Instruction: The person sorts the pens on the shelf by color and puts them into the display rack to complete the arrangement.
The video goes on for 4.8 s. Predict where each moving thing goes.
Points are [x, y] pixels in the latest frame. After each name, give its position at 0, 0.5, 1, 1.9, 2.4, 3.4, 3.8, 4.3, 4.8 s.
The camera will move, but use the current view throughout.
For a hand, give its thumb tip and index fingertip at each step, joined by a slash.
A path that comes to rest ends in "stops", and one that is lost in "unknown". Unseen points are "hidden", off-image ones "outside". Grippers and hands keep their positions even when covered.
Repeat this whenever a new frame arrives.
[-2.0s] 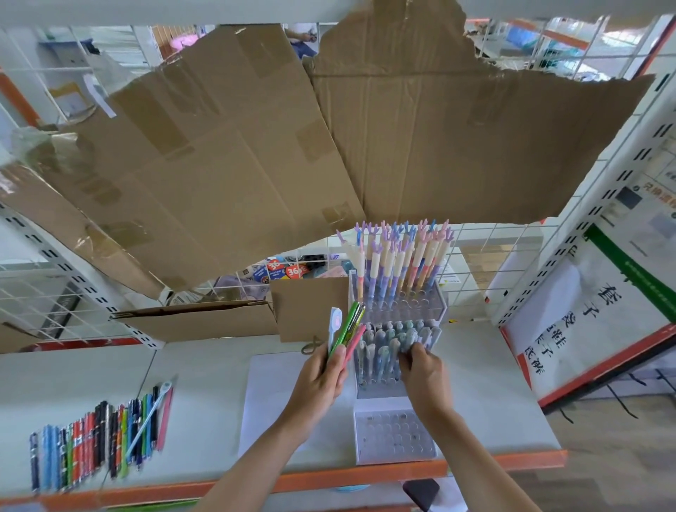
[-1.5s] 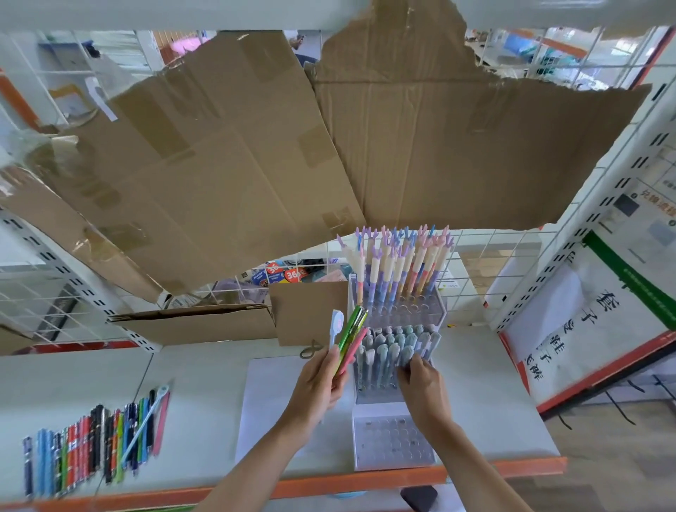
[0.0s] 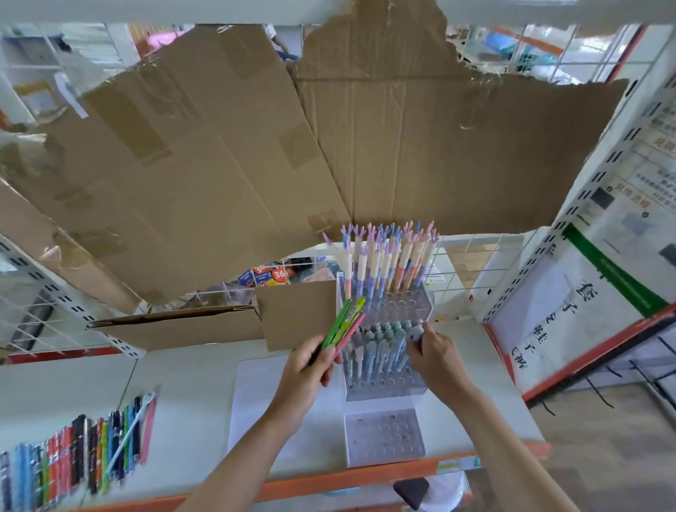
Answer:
pink pen: [346, 337] [345, 348] [384, 372] [362, 406] [355, 408] [351, 414] stops
yellow-green pen: [348, 321] [347, 332] [383, 358] [326, 390] [329, 400] [369, 412] stops
green pen: [337, 324] [335, 335] [370, 359] [319, 391] [321, 401] [330, 417] [328, 419] [333, 418] [355, 431]
left hand: [336, 343]/[342, 354] [333, 357]/[342, 356] [364, 378]/[373, 379] [319, 406]/[322, 412] [323, 413]/[324, 418] [322, 425]/[330, 433] [323, 429]/[327, 434] [324, 429]/[330, 434] [338, 439]/[339, 445]
right hand: [410, 339]/[413, 344] [399, 355]/[405, 362] [398, 376]/[388, 385] [361, 403]/[361, 404] [351, 410]/[355, 419] [366, 410]/[370, 417] [364, 403]/[370, 412] [364, 419]/[369, 416] [357, 428]/[359, 437]

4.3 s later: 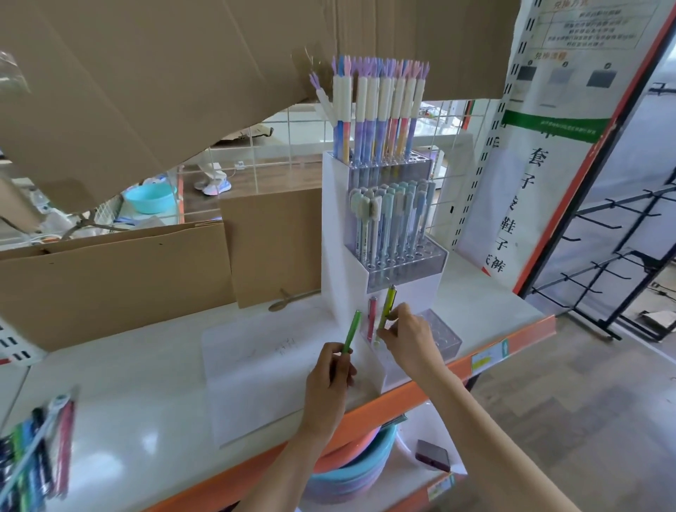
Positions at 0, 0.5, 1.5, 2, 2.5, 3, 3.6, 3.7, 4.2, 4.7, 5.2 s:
green pen: [351, 334] [386, 324] [393, 315] stops
bunch of assorted colored pens: [25, 461] [25, 461] [25, 461] [25, 461] [25, 461] [25, 461] outside [19, 478] [65, 437] [66, 448] [218, 390]
light blue pen with round top: [32, 449] [32, 449] [32, 449] [32, 449] [32, 449] [32, 449] [32, 449] [35, 436] [95, 418] [111, 391] [230, 325]
left hand: [341, 356]/[351, 356] [364, 355]/[369, 359] [368, 329]/[366, 331] [367, 327]/[363, 329] [250, 399]/[248, 384] outside [3, 455]/outside [41, 437]/outside [85, 446]/[25, 435] [85, 428]/[76, 429] [239, 371]/[236, 373]
right hand: [386, 327]/[390, 323] [386, 324]/[391, 335] [395, 316]/[397, 324] [400, 325]/[399, 320] [326, 395]/[320, 384] [137, 447]/[140, 430] [33, 455]/[63, 427] [78, 429]/[97, 412] [148, 412]/[157, 400] [178, 403]/[183, 400] [229, 325]/[237, 342]

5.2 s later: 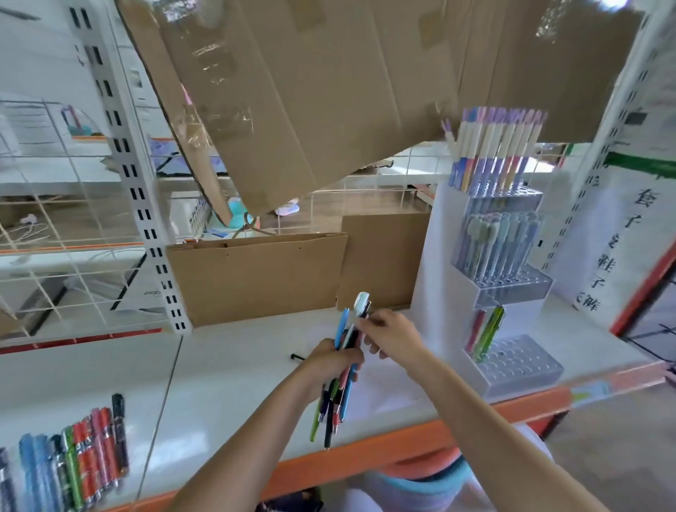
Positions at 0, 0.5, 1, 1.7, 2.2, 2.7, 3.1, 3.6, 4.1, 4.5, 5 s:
bunch of assorted colored pens: [338, 375] [353, 372] [394, 332] [421, 312] [412, 318] [292, 368] [259, 366] [292, 372] [298, 359] [320, 385] [296, 369]
light blue pen with round top: [355, 320] [392, 319] [481, 273] [549, 238] [533, 247] hidden hidden hidden hidden hidden hidden
small black pen cap: [297, 358] [297, 358] [297, 358] [297, 358] [297, 358] [297, 357] [297, 356] [330, 347] [331, 351] [337, 355] [342, 371]
dark pink pen: hidden [367, 373] [412, 311] [444, 300] [436, 306] [309, 353] [270, 364] [296, 328] [308, 331] [341, 359] [320, 350]
left hand: [359, 360]/[358, 362] [377, 364]/[370, 364] [424, 309]/[420, 312] [454, 285]/[447, 293] [445, 295]/[441, 302] [319, 347]/[311, 355] [277, 343]/[263, 347] [300, 361]/[289, 350] [301, 359]/[291, 342] [321, 385]/[316, 376] [302, 376]/[300, 369]
right hand: [357, 319]/[364, 334] [398, 307]/[391, 317] [490, 267]/[485, 272] [549, 232]/[550, 243] [534, 258]/[543, 256] [383, 330]/[383, 333] [300, 354]/[305, 346] [336, 350]/[336, 353] [336, 354]/[337, 357] [352, 366]/[343, 362] [352, 369]/[347, 368]

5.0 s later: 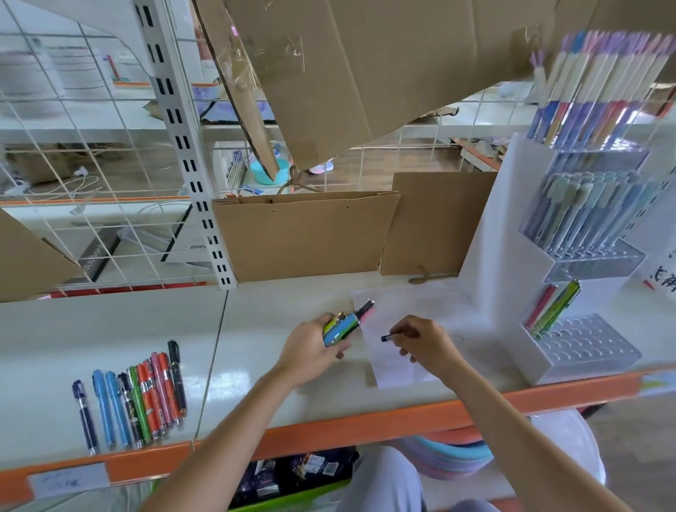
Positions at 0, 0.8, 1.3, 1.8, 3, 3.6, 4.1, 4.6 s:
bunch of assorted colored pens: [338, 330] [327, 357] [328, 360] [326, 362] [382, 360] [436, 366] [480, 342] [500, 343]
small black pen cap: [388, 338] [350, 323] hidden hidden hidden hidden hidden hidden
dark pink pen: [365, 315] [345, 339] [344, 350] [342, 351] hidden [466, 348] [609, 299] [573, 307]
left hand: [347, 339]/[344, 332] [342, 347]/[349, 339] [349, 350]/[350, 349] [348, 350]/[346, 350] [402, 348]/[410, 342] [464, 357]/[469, 359] [501, 329]/[501, 331] [529, 332]/[516, 328]
right hand: [397, 336]/[392, 335] [360, 319]/[355, 324] [325, 314]/[316, 323] [325, 315]/[320, 318] [370, 399]/[370, 308] [456, 333]/[463, 351] [606, 296]/[604, 302] [574, 309]/[578, 309]

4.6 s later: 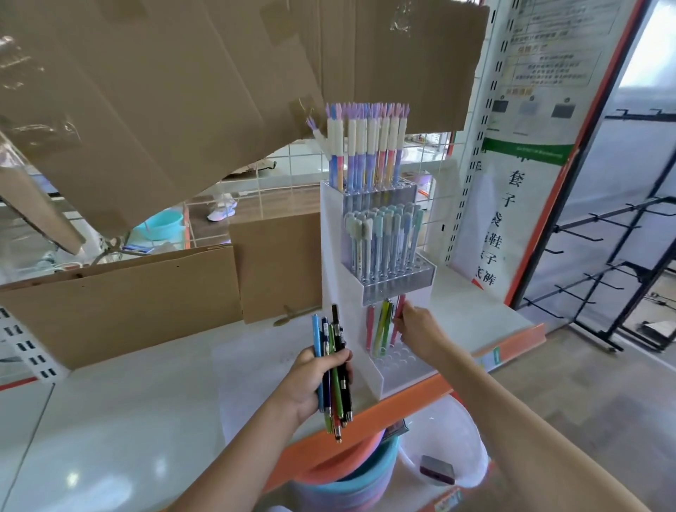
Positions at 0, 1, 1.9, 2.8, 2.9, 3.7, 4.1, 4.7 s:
bunch of assorted colored pens: [333, 371] [355, 392] [351, 393] [346, 391] [344, 393] [319, 393] [315, 395] [308, 393]
black pen with silver band: hidden hidden hidden hidden hidden [333, 350] [333, 346] [333, 364]
left hand: [353, 355]/[346, 352] [374, 374]/[374, 373] [368, 375]/[371, 377] [363, 371]/[367, 372] [362, 373]/[365, 375] [328, 349]/[338, 363] [341, 365]/[341, 366] [335, 368]/[337, 362]
right hand: [400, 321]/[401, 321] [342, 344]/[355, 350] [362, 341]/[364, 347] [335, 357]/[359, 362] [339, 359]/[361, 365] [353, 337]/[352, 343] [341, 335]/[343, 347] [364, 318]/[362, 312]

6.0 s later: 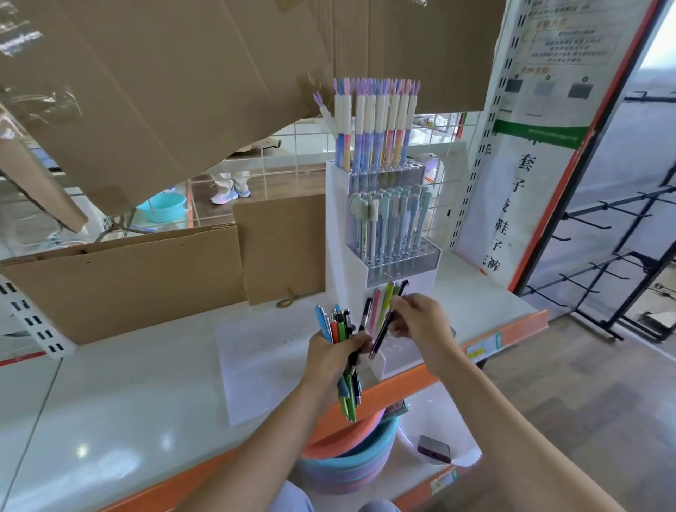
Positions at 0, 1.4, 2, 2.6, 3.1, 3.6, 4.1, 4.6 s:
bunch of assorted colored pens: [341, 359] [338, 349] [354, 357] [351, 361] [348, 366] [354, 377] [369, 374] [354, 365]
black pen with white markings: [389, 319] [405, 305] stops
black pen with silver band: [361, 325] [360, 310] [382, 313] [423, 288] [414, 300] stops
slim black pen: hidden hidden hidden hidden hidden [366, 373] [390, 367] [430, 293]
left hand: [366, 336]/[361, 336] [363, 327]/[363, 327] [379, 332]/[381, 330] [367, 326]/[363, 337] [367, 333]/[365, 347] [369, 344]/[375, 352] [379, 337]/[383, 351] [369, 330]/[366, 341]
right hand: [395, 301]/[390, 310] [404, 312]/[408, 319] [382, 313]/[386, 334] [425, 289]/[423, 295] [417, 309]/[420, 317] [429, 311]/[426, 308] [387, 369]/[393, 374] [429, 305]/[432, 310]

